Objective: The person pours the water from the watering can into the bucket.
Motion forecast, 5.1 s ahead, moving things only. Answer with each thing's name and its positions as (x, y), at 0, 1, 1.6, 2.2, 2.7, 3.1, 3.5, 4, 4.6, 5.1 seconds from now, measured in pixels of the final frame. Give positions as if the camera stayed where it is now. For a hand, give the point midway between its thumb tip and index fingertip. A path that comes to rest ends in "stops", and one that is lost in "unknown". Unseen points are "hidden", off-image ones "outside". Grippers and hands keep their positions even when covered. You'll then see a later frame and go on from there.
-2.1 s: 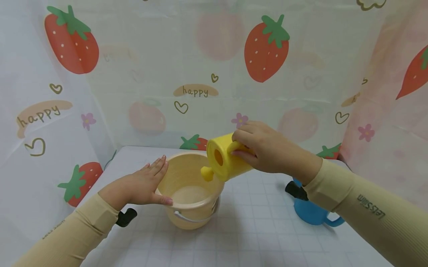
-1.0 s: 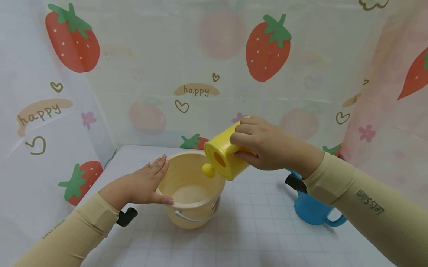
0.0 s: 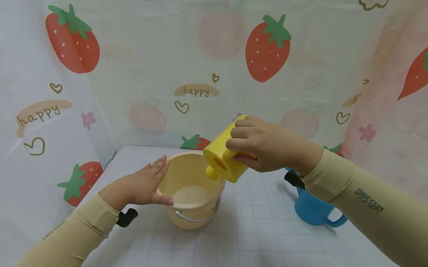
yellow watering can: (227, 151) (229, 151) (232, 155) (244, 150) (250, 147) (255, 150) (264, 155) (264, 164) (268, 166) (264, 177)
right hand: (229, 155) (231, 156) (230, 148) (240, 139) (248, 134) (260, 135) (274, 141) (279, 150) (282, 161) (275, 174)

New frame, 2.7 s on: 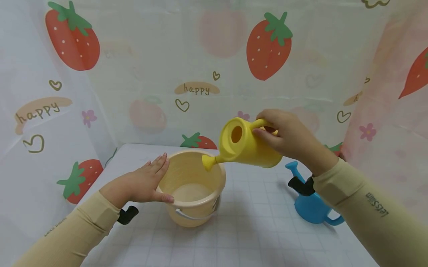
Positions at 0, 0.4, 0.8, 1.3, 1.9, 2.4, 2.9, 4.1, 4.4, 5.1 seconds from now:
yellow watering can: (251, 145) (257, 148) (265, 153) (266, 162) (269, 165) (264, 175) (261, 182) stops
right hand: (249, 132) (261, 133) (275, 139) (280, 148) (283, 159) (275, 173) (271, 178) (273, 176) (276, 170) (306, 167)

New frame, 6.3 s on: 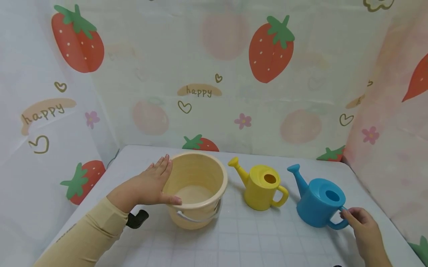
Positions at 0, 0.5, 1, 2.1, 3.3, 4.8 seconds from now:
blue watering can: (319, 202) (319, 203) (319, 202) (318, 201) (338, 173) (296, 148)
right hand: (331, 204) (327, 206) (330, 207) (329, 204) (350, 178) (314, 149)

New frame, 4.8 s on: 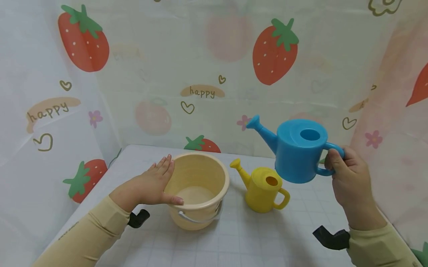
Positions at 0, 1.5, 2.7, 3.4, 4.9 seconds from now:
blue watering can: (300, 151) (262, 165) (259, 163) (257, 161) (257, 160)
right hand: (317, 152) (275, 157) (266, 150) stops

